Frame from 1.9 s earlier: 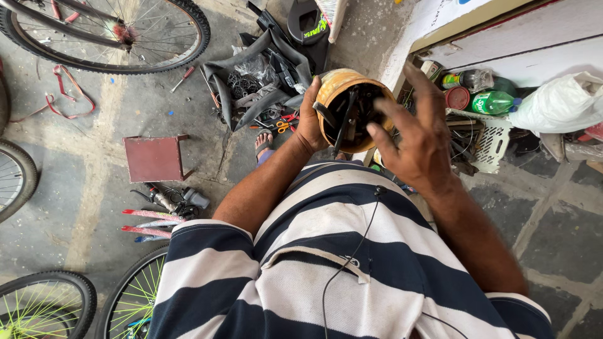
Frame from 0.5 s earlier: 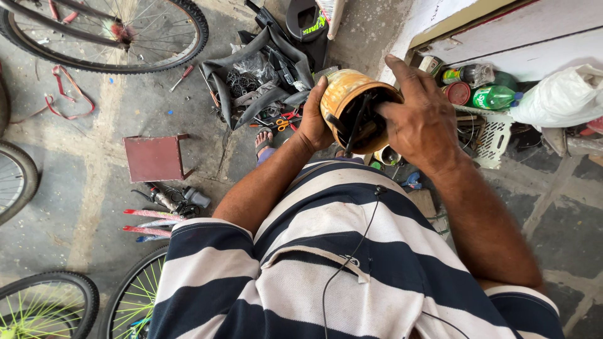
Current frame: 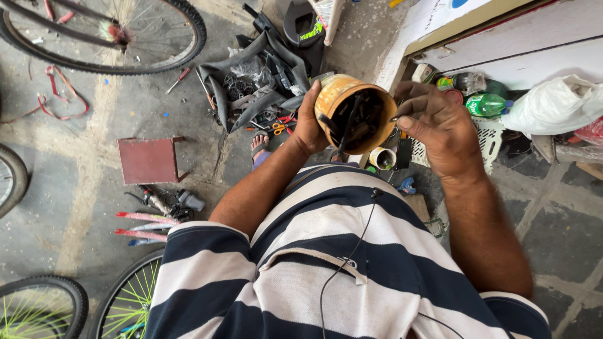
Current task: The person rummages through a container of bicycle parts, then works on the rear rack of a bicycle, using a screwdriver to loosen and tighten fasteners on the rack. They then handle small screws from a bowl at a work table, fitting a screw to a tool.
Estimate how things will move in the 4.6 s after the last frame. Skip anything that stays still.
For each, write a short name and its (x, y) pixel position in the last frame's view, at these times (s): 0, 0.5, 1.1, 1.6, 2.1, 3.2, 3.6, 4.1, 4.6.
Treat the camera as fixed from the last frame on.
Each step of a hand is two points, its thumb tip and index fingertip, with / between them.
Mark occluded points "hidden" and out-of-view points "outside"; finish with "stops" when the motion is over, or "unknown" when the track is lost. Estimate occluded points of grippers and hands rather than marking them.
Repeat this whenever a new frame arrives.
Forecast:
black brake lever with silver pivot: (350, 124) (344, 130) (362, 140) (364, 139) (401, 114) (385, 103) (381, 98) (377, 94) (379, 99)
black curved brake lever: (331, 126) (323, 128) (326, 124) (328, 119) (329, 118) (332, 117) (340, 119) (333, 110) (337, 111)
right hand: (401, 123)/(401, 117) (408, 113)/(406, 101) (373, 145)/(376, 132) (381, 130)/(369, 118) (401, 118)/(404, 106) (371, 132)/(376, 123) (374, 131)/(375, 125) (364, 138)/(373, 119) (358, 121)/(357, 121)

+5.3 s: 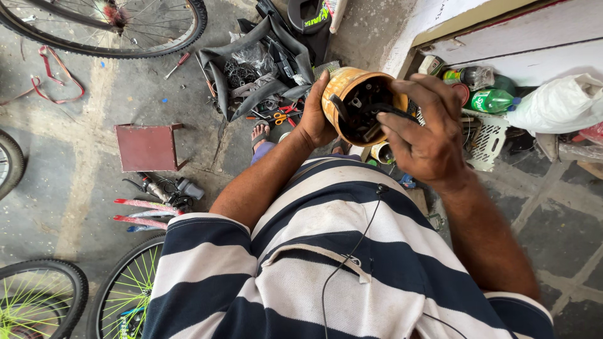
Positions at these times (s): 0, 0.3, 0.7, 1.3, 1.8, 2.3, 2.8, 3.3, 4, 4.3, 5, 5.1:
black curved brake lever: (342, 110) (362, 109) (410, 107) (395, 94) (395, 81) (395, 68) (360, 85) (355, 88) hidden hidden (368, 95) (351, 98)
left hand: (322, 72)/(362, 78) (326, 73)/(367, 80) (325, 72)/(373, 82) (325, 78)/(367, 88) (328, 79)/(370, 88) (328, 76)/(370, 85) (322, 72)/(364, 80) (322, 74)/(363, 82) (326, 75)/(365, 80) (328, 78)/(369, 86) (322, 73)/(366, 81) (322, 72)/(365, 80)
right hand: (382, 127)/(379, 116) (348, 121)/(362, 107) (397, 111)/(418, 107) (381, 106)/(400, 104) (355, 128)/(357, 126) (366, 139)/(371, 133) (365, 151)/(373, 134) (360, 141)/(369, 133) (360, 123)/(364, 123) (352, 144)/(363, 129) (367, 128)/(370, 122) (368, 126)/(372, 122)

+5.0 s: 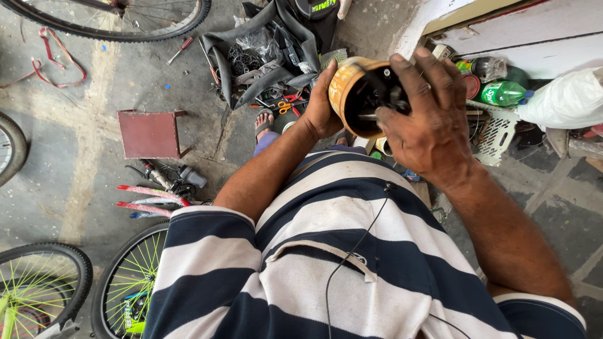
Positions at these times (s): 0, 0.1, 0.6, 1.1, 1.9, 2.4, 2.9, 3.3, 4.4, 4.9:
yellow plastic parts container: (367, 97) (367, 96) (369, 100) (369, 95) (375, 94) (364, 91) (372, 94) (377, 102) (375, 102) (380, 104)
black brake lever with silver pivot: hidden hidden hidden hidden (376, 128) (387, 114) (398, 99) (407, 120) (399, 113) (407, 122)
black curved brake lever: (377, 85) (359, 88) (357, 97) (355, 91) hidden hidden hidden hidden hidden hidden
right hand: (376, 119)/(379, 113) (377, 117)/(381, 114) (381, 130)/(381, 126) (373, 114)/(375, 86) (389, 102)/(381, 88) (357, 135)/(353, 119) (391, 143)/(395, 137) (453, 128)/(460, 118) (434, 126)/(434, 125) (419, 122)/(411, 116)

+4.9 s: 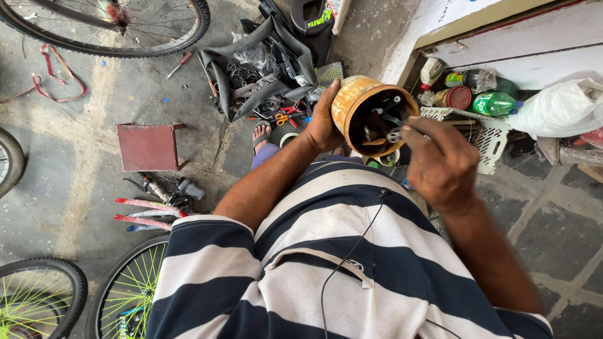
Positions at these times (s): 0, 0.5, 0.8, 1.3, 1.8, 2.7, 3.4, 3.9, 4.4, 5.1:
yellow plastic parts container: (375, 116) (373, 118) (373, 119) (366, 115) (369, 120) (374, 128) (369, 126) (372, 127) (368, 118) (370, 119)
black brake lever with silver pivot: (400, 134) (395, 135) (411, 145) (402, 133) (418, 130) (411, 118) (405, 118) (404, 122) (417, 126) (357, 140)
black curved brake lever: hidden (404, 103) (405, 106) (381, 83) (389, 93) (388, 103) (375, 97) (396, 104) (384, 95) (387, 92)
left hand: (334, 80)/(369, 89) (334, 79)/(379, 92) (334, 79)/(376, 90) (326, 78)/(373, 86) (329, 80)/(379, 93) (336, 87)/(383, 100) (334, 89)/(378, 99) (336, 86)/(381, 98) (327, 83)/(376, 91) (330, 84)/(377, 92)
right hand: (412, 134)/(404, 128) (423, 157)/(420, 158) (424, 145)/(417, 139) (440, 155)/(442, 159) (447, 133)/(441, 118) (424, 112)/(445, 98) (395, 121)/(419, 112) (396, 126)/(413, 118) (417, 122)/(440, 113) (392, 136)/(402, 119)

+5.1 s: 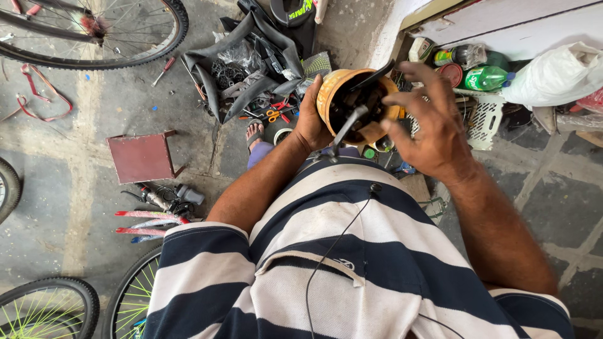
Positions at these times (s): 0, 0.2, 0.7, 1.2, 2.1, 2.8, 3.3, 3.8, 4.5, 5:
yellow plastic parts container: (359, 106) (360, 107) (364, 119) (361, 119) (359, 124) (369, 131) (367, 87) (364, 73) (360, 54) (360, 54)
black brake lever with silver pivot: (347, 130) (347, 130) hidden hidden hidden hidden hidden hidden (324, 108) (346, 111)
black curved brake lever: (373, 77) (376, 77) (385, 99) (373, 93) (374, 104) (370, 133) hidden hidden hidden (365, 52)
small rectangular metal part: hidden hidden hidden (453, 131) (407, 134) (318, 137) (297, 166) (292, 152) (302, 149) (299, 142)
left hand: (315, 75)/(363, 78) (317, 77)/(359, 82) (325, 89)/(360, 97) (324, 88)/(367, 91) (322, 92)/(357, 102) (332, 114)/(330, 121) (307, 163)/(302, 157) (297, 149)/(295, 146) (307, 142)/(309, 142) (305, 132)/(309, 132)
right hand: (381, 122)/(390, 104) (387, 118)/(391, 108) (384, 130)/(387, 118) (456, 139)/(463, 117) (409, 146)/(413, 129) (365, 151)/(358, 158) (370, 93)/(370, 96) (353, 75)/(357, 78) (314, 105)/(320, 110) (344, 106)/(340, 98)

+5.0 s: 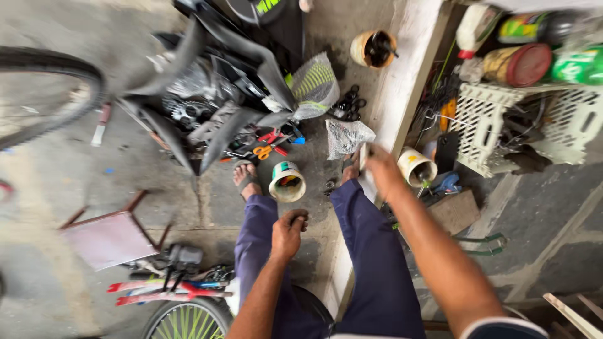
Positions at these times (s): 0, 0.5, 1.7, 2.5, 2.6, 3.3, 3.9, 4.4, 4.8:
black brake lever with silver pivot: (364, 156) (291, 298) (391, 312) (394, 285) (402, 297) (428, 170) (397, 231) (330, 250) (169, 320)
small rectangular metal part: (301, 221) (259, 279) outside (379, 308) (383, 310) (264, 326) (218, 332) outside outside
left hand: (307, 206)/(313, 200) (269, 286)/(276, 264) outside (387, 327)/(377, 302) (388, 330)/(383, 304) (301, 291)/(300, 280) (221, 322)/(221, 311) outside/(177, 338) outside
right hand: (359, 152)/(352, 135) (273, 310)/(279, 284) (382, 322)/(376, 315) (392, 298)/(381, 286) (403, 309)/(394, 291) (420, 157)/(411, 168) (386, 233)/(376, 224) (303, 252)/(305, 243) (161, 332)/(166, 317)

